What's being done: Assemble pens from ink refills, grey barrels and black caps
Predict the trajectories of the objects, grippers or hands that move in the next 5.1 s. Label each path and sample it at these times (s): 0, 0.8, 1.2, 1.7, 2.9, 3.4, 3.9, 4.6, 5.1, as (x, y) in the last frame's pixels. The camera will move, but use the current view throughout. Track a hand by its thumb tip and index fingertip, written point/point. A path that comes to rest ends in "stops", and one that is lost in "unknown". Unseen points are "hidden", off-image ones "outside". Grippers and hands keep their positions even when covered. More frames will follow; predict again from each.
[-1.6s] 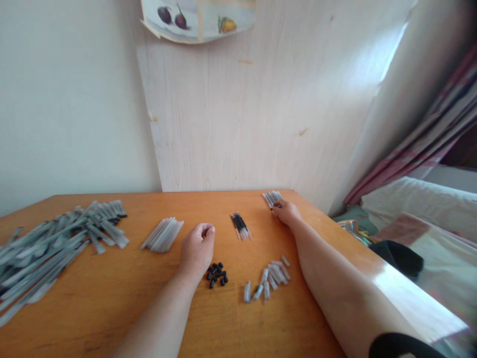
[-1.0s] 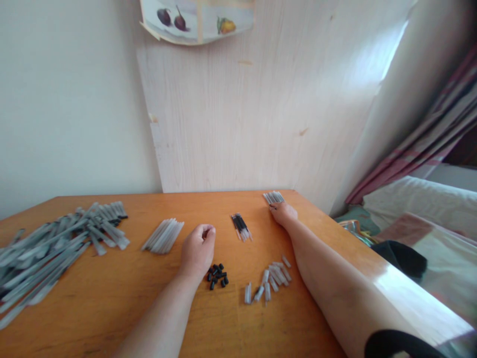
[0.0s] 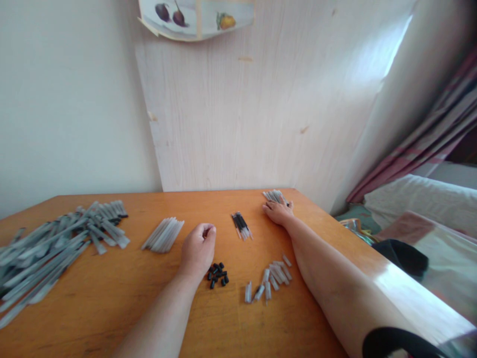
left hand: (214, 229)/(214, 230) (214, 228)/(214, 229) (214, 229)/(214, 229) (214, 228)/(214, 229) (210, 228)/(212, 228) (186, 235)/(184, 231) (168, 239)/(167, 230) stops
right hand: (264, 207)/(265, 206) (282, 198)/(281, 197) (278, 201)/(277, 198) (303, 203)/(303, 201) unknown

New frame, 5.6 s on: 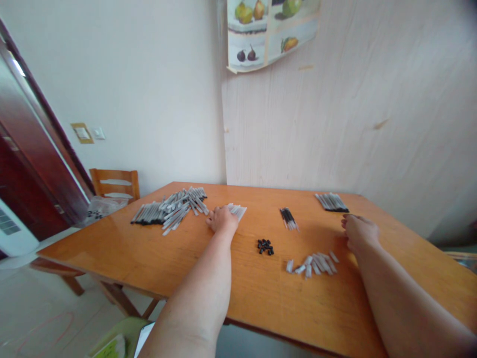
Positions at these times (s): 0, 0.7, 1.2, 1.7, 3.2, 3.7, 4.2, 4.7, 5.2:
grey pen barrel: hidden hidden hidden hidden (251, 214) (252, 200) (243, 200) (258, 202) (254, 201)
left hand: (231, 213)/(230, 212) (230, 213)/(228, 213) (231, 212)/(231, 213) (230, 212)/(230, 211) (244, 218)/(246, 219) (251, 207)/(252, 204) (245, 203)/(244, 199) (262, 211)/(261, 211) (257, 210)/(257, 211)

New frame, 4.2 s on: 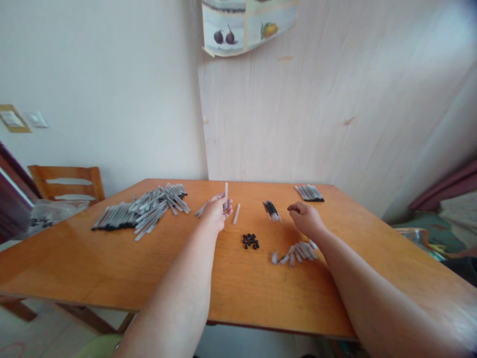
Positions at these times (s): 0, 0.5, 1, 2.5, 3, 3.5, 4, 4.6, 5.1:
grey pen barrel: (227, 196) (242, 197) (237, 196) (246, 201) stops
left hand: (228, 200)/(227, 195) (246, 206)/(245, 206) (241, 205)/(241, 207) (245, 209)/(246, 202) (243, 204)/(247, 198) (245, 206)/(247, 200) (245, 206)/(248, 201) (248, 204)/(250, 201) (249, 203)/(249, 202)
right hand: (293, 213)/(288, 212) (292, 214)/(287, 213) (292, 214)/(288, 212) (293, 214)/(289, 213) (291, 216)/(286, 215) (281, 221)/(284, 222) (288, 222)/(290, 227) (290, 222)/(294, 228) (291, 224)/(293, 227)

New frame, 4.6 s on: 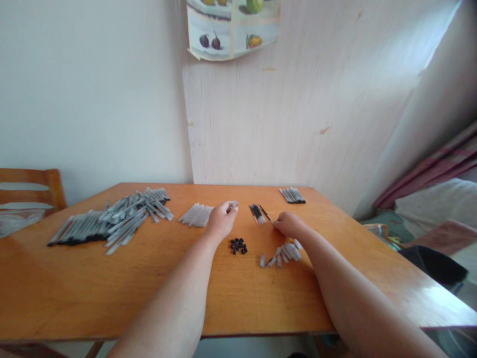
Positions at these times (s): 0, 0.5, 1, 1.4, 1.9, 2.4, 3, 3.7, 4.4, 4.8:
grey pen barrel: (232, 206) (231, 205) (233, 205) (231, 209) (231, 209) (233, 212) (235, 214) stops
black ink refill: (266, 213) (265, 213) (268, 200) (261, 205) (261, 206) (259, 210) (257, 213) (243, 211) stops
left hand: (236, 209)/(237, 205) (236, 208)/(236, 206) (237, 208)/(239, 207) (236, 212)/(238, 208) (234, 213)/(237, 209) (237, 215)/(241, 211) (242, 218)/(247, 215) stops
right hand: (276, 225)/(280, 230) (277, 226)/(279, 229) (276, 212)/(278, 215) (282, 207)/(282, 204) (281, 207)/(283, 204) (280, 208)/(281, 206) (275, 212)/(278, 211) (263, 220)/(265, 221) (260, 247)/(251, 248) (257, 250)/(247, 253)

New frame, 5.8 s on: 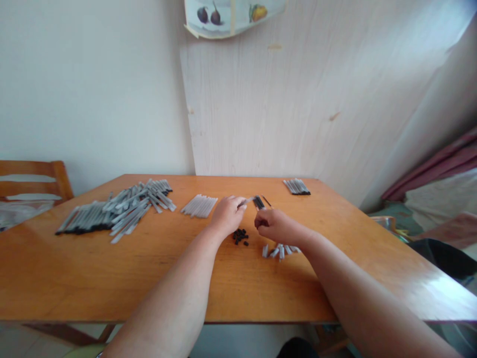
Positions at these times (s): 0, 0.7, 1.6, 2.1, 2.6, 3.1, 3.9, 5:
grey pen barrel: (241, 205) (246, 209) (247, 210) (248, 212) (248, 211) stops
black ink refill: (243, 203) (249, 208) (249, 209) stops
small black cap: (257, 225) (263, 206) (261, 208) (261, 210) (260, 209) (262, 210) (262, 209) (266, 205)
left hand: (245, 208)/(247, 205) (250, 210)/(254, 207) (251, 213)/(256, 209) (252, 213)/(257, 210) (252, 213)/(257, 210) (254, 214)/(259, 211) stops
right hand: (264, 230)/(259, 230) (268, 210)/(266, 208) (267, 212)/(264, 211) (265, 213)/(263, 212) (264, 210)/(264, 211) (264, 206)/(268, 217) (263, 206)/(267, 216) (267, 201)/(268, 211)

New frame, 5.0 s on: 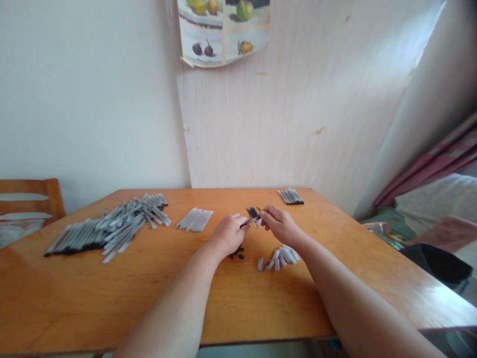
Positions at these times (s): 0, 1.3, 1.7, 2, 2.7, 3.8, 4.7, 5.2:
grey pen barrel: (247, 223) (247, 222) (248, 223) (250, 223) (250, 222) (250, 222) (239, 212) (235, 211)
black ink refill: (247, 223) (248, 222) (250, 222) (250, 223) (251, 222) (250, 222) (239, 212) (235, 211)
small black cap: (260, 217) (262, 215) (261, 215) (263, 215) (263, 213) (263, 213) (241, 195) (235, 192)
translucent pen lid: (261, 264) (261, 264) (261, 264) (261, 264) (261, 264) (261, 264) (261, 262) (259, 251)
left hand: (251, 225)/(255, 224) (254, 223)/(253, 232) (253, 221)/(255, 229) (254, 223)/(256, 232) (252, 220)/(256, 231) (258, 226)/(254, 237) (241, 211)/(242, 216) (238, 209)/(239, 213)
right hand: (261, 213)/(262, 223) (263, 210)/(265, 220) (263, 209)/(264, 217) (264, 209)/(265, 218) (265, 207)/(266, 216) (265, 208)/(267, 216) (266, 269)/(261, 264) (262, 256)/(261, 247)

